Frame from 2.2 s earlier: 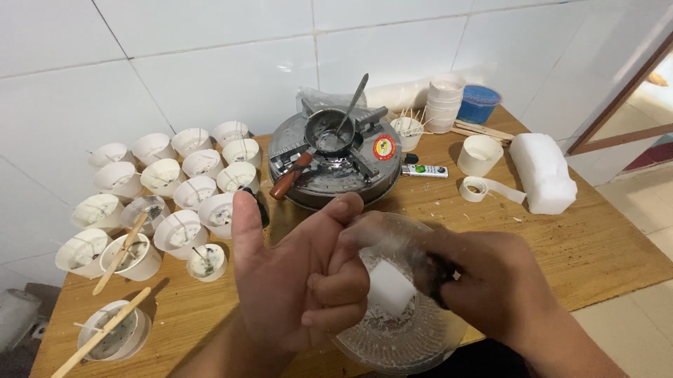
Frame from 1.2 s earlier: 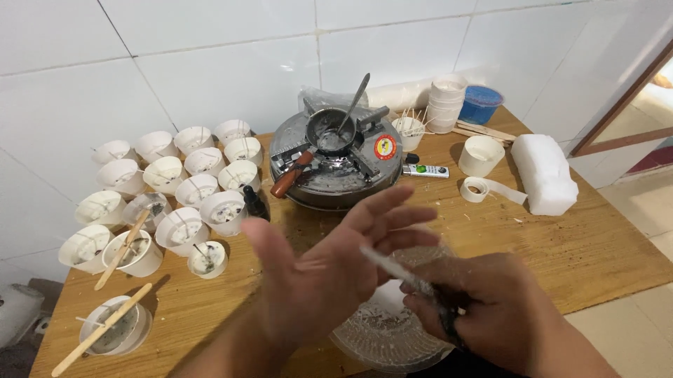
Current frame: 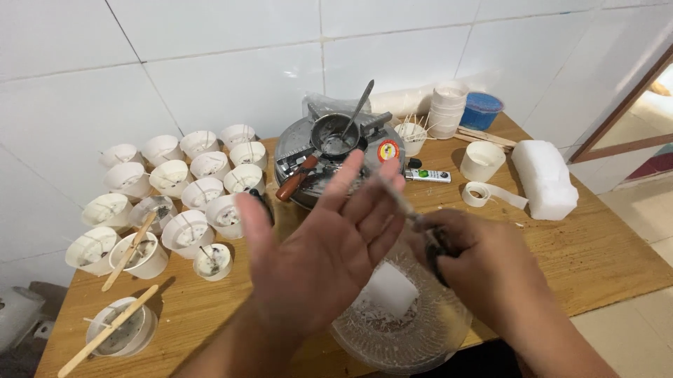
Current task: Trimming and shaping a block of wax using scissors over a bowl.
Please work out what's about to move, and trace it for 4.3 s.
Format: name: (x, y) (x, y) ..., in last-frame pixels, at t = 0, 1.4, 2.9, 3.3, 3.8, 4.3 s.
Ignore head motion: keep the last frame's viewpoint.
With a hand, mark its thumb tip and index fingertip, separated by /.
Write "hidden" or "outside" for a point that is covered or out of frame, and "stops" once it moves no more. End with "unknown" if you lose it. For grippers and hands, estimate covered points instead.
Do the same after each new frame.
black-handled scissors: (417, 224) (447, 223) (472, 250) (510, 243) (498, 267) (487, 263)
left hand: (238, 199)/(361, 152) (432, 297)/(428, 207) (429, 297)/(438, 216) (404, 267)/(393, 194) (469, 342)/(469, 266) (462, 364)/(453, 229)
right hand: (415, 243)/(417, 227) (450, 260)/(470, 199) (473, 292)/(480, 213) (495, 288)/(497, 209) (576, 276)/(510, 349) (560, 250)/(510, 328)

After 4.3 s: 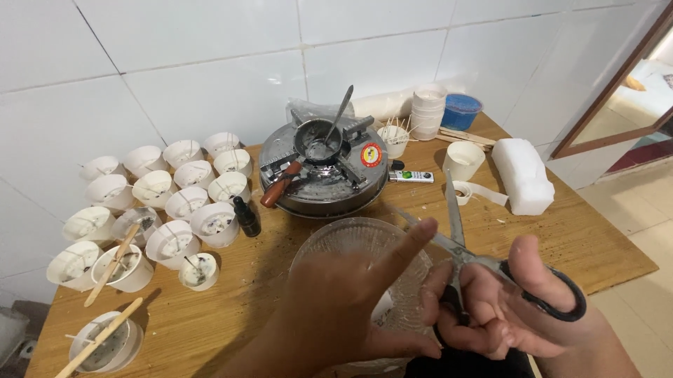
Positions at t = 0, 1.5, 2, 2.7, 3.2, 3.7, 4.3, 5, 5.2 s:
black-handled scissors: (462, 256) (440, 294) (418, 249) (411, 256) (418, 271) (434, 243) (457, 217) (436, 248) (461, 220)
left hand: (440, 355)/(427, 225) (205, 206)/(368, 177) (197, 203)/(387, 193) (209, 210)/(389, 201) (214, 279)/(394, 202) (217, 289)/(390, 192) (364, 377)/(394, 193) (425, 326)/(406, 201) (431, 335)/(411, 210)
right hand: (527, 240)/(484, 318) (417, 308)/(421, 333) (436, 267)/(409, 230) (424, 275)/(401, 236) (425, 283)/(424, 279) (440, 276)/(434, 248) (457, 242)/(446, 217) (435, 264)/(424, 232) (465, 241)/(456, 223)

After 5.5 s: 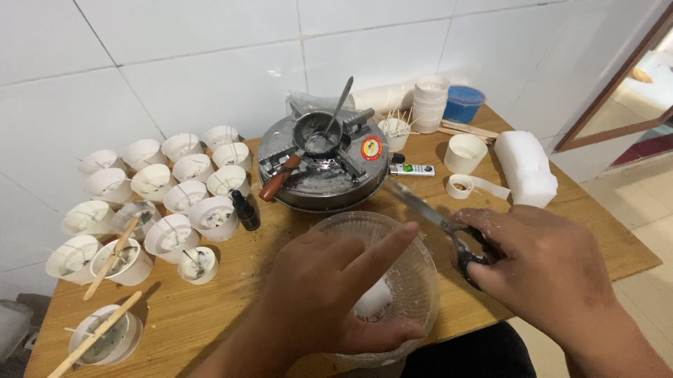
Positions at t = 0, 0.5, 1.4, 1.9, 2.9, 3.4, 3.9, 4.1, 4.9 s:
black-handled scissors: (448, 227) (460, 249) (450, 253) (504, 240) (449, 228) (475, 229) (450, 252) (460, 243) (359, 179)
left hand: (424, 327)/(412, 228) (429, 332)/(436, 246) (419, 312)/(412, 222) (283, 194)/(400, 212) (238, 190)/(390, 197) (390, 304)/(397, 204) (411, 297)/(353, 270) (365, 272)/(353, 282) (328, 242)/(288, 177)
right hand: (479, 251)/(459, 218) (488, 283)/(465, 219) (479, 261)/(469, 229) (496, 277)/(495, 229) (445, 246)/(434, 215) (486, 254)/(467, 212) (485, 264)/(462, 239) (479, 271)/(463, 232) (354, 208)/(357, 117)

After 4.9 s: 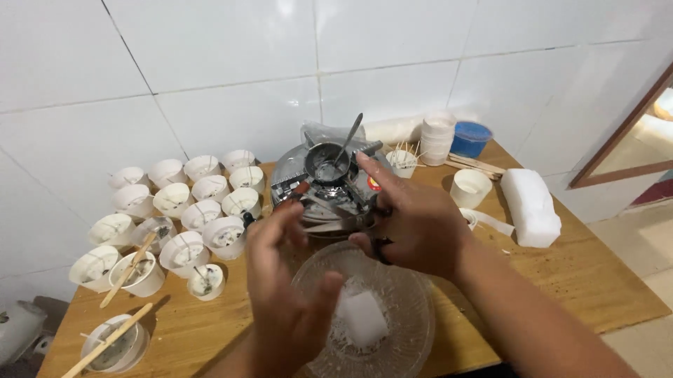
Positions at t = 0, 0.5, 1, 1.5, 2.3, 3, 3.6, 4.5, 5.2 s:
black-handled scissors: (355, 223) (463, 227) (446, 271) stops
small white wax block: (364, 317) (364, 317) (364, 317) (364, 317) (364, 317) (364, 317) (364, 317) (364, 317) (393, 308)
small metal pot with wooden handle: (327, 164) (327, 164) (327, 164) (327, 164) (327, 164) (327, 164) (327, 164) (332, 164) (351, 162)
metal spoon: (348, 139) (348, 139) (348, 139) (348, 139) (348, 139) (348, 139) (348, 139) (348, 139) (377, 127)
left hand: (328, 275)/(297, 210) (353, 272)/(333, 234) (364, 254)/(361, 246) (377, 263)/(366, 176) (481, 309)/(485, 263) (286, 253)/(384, 193) (320, 220)/(314, 197) (301, 201)/(287, 205) (301, 211)/(291, 200)
right hand: (358, 239)/(364, 156) (440, 262)/(464, 216) (469, 277)/(449, 271) (461, 182)/(431, 173) (378, 281)/(374, 230) (401, 253)/(376, 195) (395, 274)/(413, 267) (402, 238)/(414, 242) (413, 335)/(382, 296)

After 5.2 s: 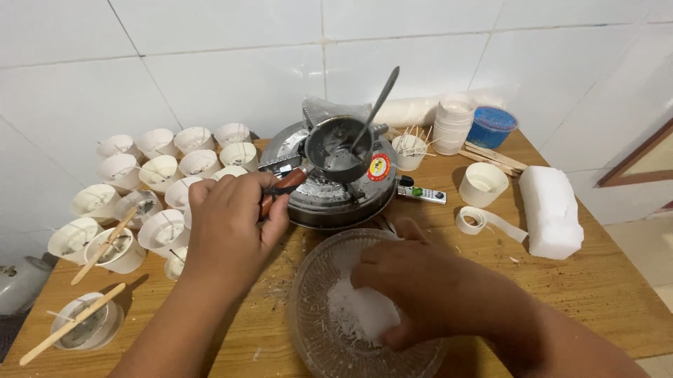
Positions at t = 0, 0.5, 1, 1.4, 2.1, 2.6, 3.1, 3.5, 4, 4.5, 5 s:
small white wax block: (375, 311) (416, 249) (378, 261) (391, 243) (446, 213) (433, 211) (435, 189) (431, 214) (439, 212) (461, 172) (437, 185)
small metal pot with wooden handle: (340, 148) (344, 166) (345, 171) (344, 171) (344, 171) (344, 171) (340, 170) (341, 169) (340, 170) (289, 191) (230, 294)
metal spoon: (374, 109) (380, 132) (378, 141) (377, 138) (376, 136) (375, 138) (372, 136) (371, 136) (371, 136) (332, 153) (267, 268)
left hand: (281, 200)/(272, 186) (293, 211)/(280, 202) (297, 211)/(283, 206) (300, 215)/(290, 204) (302, 218)/(301, 203) (303, 219)/(298, 206) (299, 215)/(294, 198) (300, 215)/(293, 198) (298, 215)/(297, 199) (225, 244)/(235, 220) (163, 357)/(176, 343)
right hand: (393, 342)/(365, 296) (454, 260)/(383, 236) (392, 290)/(374, 244) (396, 277)/(383, 226) (468, 233)/(412, 195) (449, 228)/(420, 197) (446, 213)/(426, 176) (443, 235)/(419, 201) (452, 233)/(423, 195) (458, 194)/(463, 159) (411, 186)/(433, 184)

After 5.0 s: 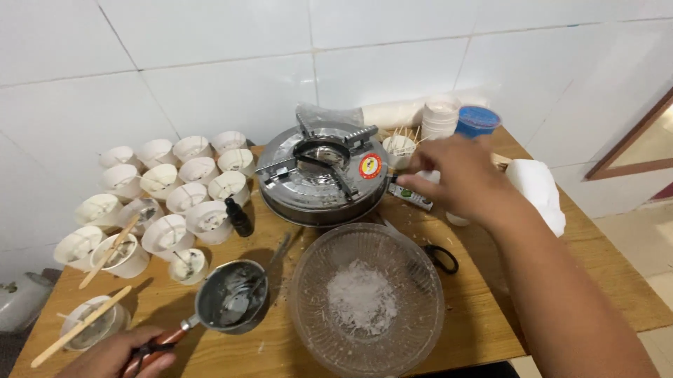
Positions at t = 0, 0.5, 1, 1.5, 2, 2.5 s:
clear ribbed bowl: (366, 299) (392, 281) (390, 170) (337, 172) (309, 183) (298, 177)
small metal pot with wooden handle: (232, 296) (257, 305) (332, 293) (346, 289) stops
metal spoon: (267, 269) (291, 276) (370, 280) (383, 276) stops
left hand: (169, 360)/(181, 346) (198, 355)/(206, 334) (279, 335)/(281, 316) (261, 286)/(230, 217) (244, 182)/(271, 163) (246, 187)/(228, 156)
right hand: (401, 182)/(422, 179) (401, 229)/(406, 238) (426, 150)/(439, 147) (392, 163)/(415, 174) (399, 183)/(394, 189) (415, 288)/(393, 258)

